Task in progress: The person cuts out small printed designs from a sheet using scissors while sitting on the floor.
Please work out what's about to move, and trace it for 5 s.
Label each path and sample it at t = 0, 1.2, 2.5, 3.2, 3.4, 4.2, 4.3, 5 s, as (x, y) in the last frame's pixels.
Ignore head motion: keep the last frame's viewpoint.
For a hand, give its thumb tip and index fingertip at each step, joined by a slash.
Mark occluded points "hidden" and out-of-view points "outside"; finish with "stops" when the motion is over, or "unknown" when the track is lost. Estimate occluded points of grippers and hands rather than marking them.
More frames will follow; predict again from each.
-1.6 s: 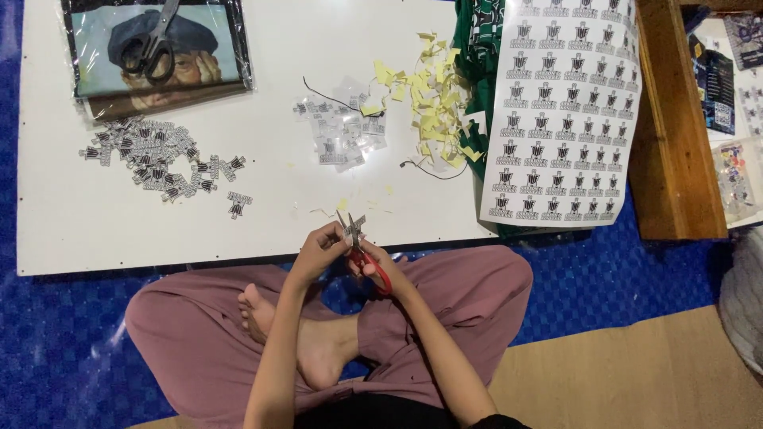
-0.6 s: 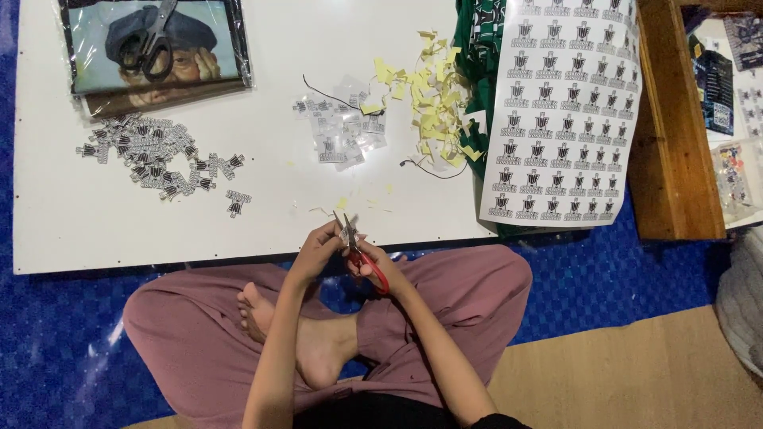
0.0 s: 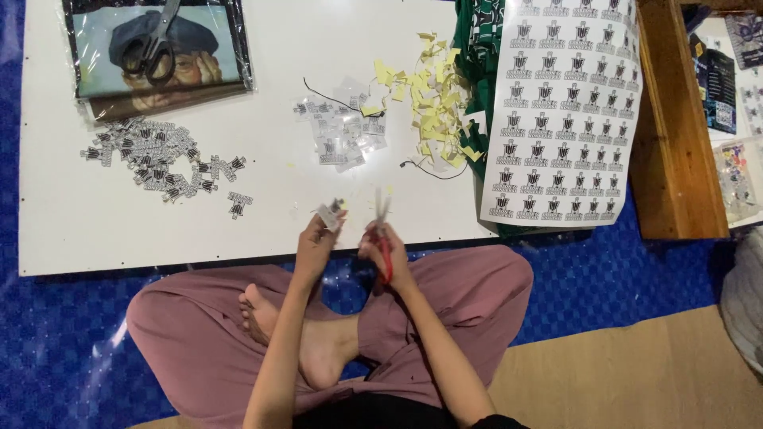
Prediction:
red-handled scissors: (381, 238) (381, 238) (361, 252) (363, 252) stops
small printed logo cutout: (330, 214) (360, 235) (346, 224) (354, 228) (355, 228) (359, 226) stops
left hand: (340, 231)/(341, 218) (354, 234)/(351, 243) (342, 227)/(338, 236) (353, 233)/(347, 241) stops
right hand: (360, 246)/(366, 228) (360, 243)/(369, 227) (348, 265)/(345, 250) (360, 267)/(343, 249) (363, 266)/(343, 247) (369, 265)/(345, 243) stops

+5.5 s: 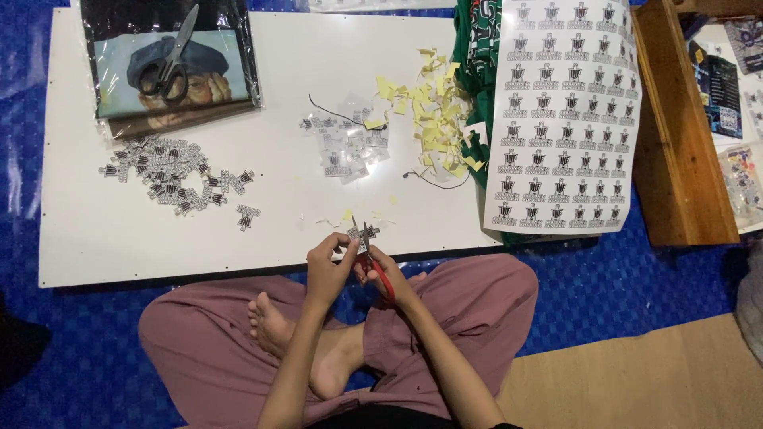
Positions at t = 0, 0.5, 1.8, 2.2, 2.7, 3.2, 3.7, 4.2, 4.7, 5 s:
small printed logo cutout: (362, 236) (356, 240) (344, 242) (347, 241) (348, 237) (348, 236) (351, 237) stops
left hand: (358, 240)/(352, 250) (357, 246)/(351, 253) (352, 252)/(335, 266) (355, 250)/(345, 263) (355, 247)/(349, 259) stops
right hand: (372, 276)/(350, 254) (368, 277)/(349, 256) (367, 277)/(354, 274) (367, 277)/(351, 268) (363, 277)/(350, 263) (361, 279)/(350, 265) (362, 280)/(353, 265) (367, 278)/(347, 257) (367, 278)/(347, 250) (367, 281)/(348, 250)

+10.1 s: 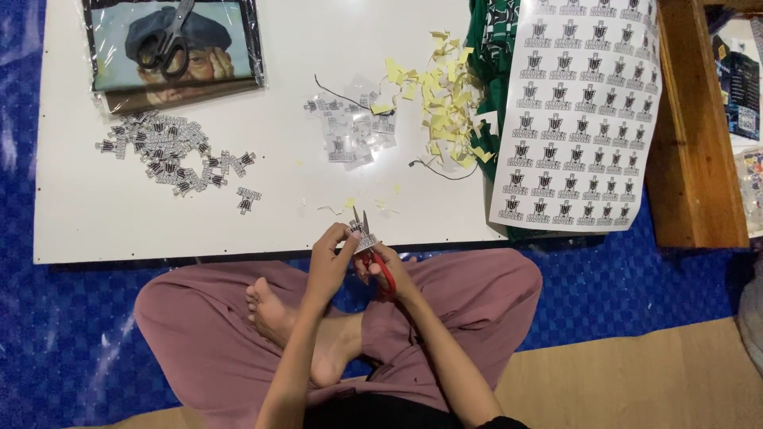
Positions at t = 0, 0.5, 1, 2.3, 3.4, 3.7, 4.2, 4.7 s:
red-handled scissors: (371, 253) (371, 253) (372, 251) (392, 230) (396, 222) (387, 227) (383, 233) (389, 227)
left hand: (357, 232)/(355, 247) (361, 233)/(359, 254) (370, 235)/(362, 264) (359, 239)/(351, 264) (364, 238)/(363, 241) (355, 238)/(352, 230) (355, 238)/(351, 244) (360, 240)/(354, 246)
right hand: (372, 271)/(353, 235) (375, 270)/(355, 245) (369, 268)/(360, 248) (368, 236)/(380, 221) (372, 226)/(383, 211) (364, 236)/(375, 218) (362, 242)/(372, 223) (366, 235)/(378, 220)

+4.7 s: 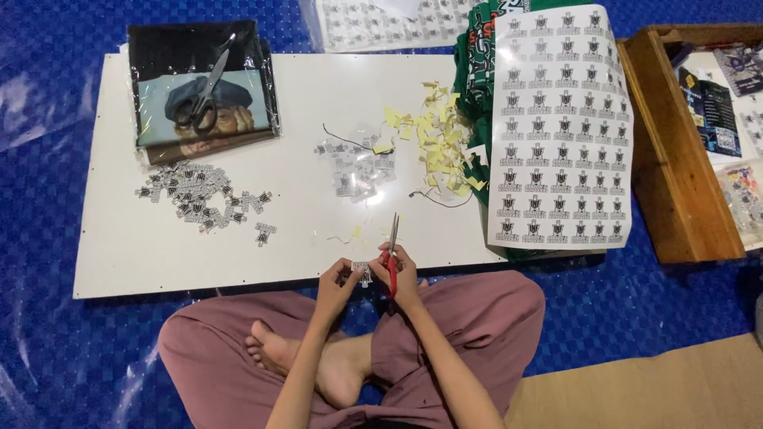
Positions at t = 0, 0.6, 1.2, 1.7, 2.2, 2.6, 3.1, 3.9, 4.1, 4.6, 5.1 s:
red-handled scissors: (391, 256) (394, 256) (371, 275) stops
small printed logo cutout: (362, 273) (366, 270) (360, 254) (359, 261) stops
left hand: (364, 268)/(359, 274) (365, 266)/(358, 275) (354, 249)/(354, 262) (360, 256)/(359, 261) (357, 257)/(354, 260) stops
right hand: (370, 264)/(381, 250) (371, 265)/(380, 251) (368, 292)/(355, 268) (373, 287)/(355, 269) (374, 287)/(353, 267) (373, 289)/(351, 266) (375, 290)/(352, 266) (373, 289)/(349, 263) (372, 290)/(349, 264) stops

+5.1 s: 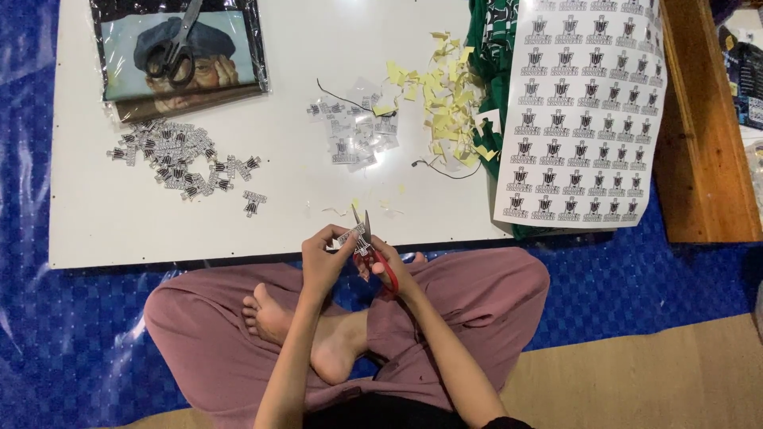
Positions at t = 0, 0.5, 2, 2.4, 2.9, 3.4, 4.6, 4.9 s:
left hand: (358, 236)/(354, 238) (361, 236)/(359, 241) (366, 241)/(364, 247) (364, 240)/(365, 248) (366, 240)/(365, 252) (363, 239)/(360, 252) stops
right hand: (378, 273)/(352, 244) (379, 271)/(354, 238) (380, 270)/(354, 248) (380, 269)/(353, 248) (379, 273)/(356, 256) (379, 272)/(360, 263) (377, 275)/(357, 254) (376, 275)/(355, 253)

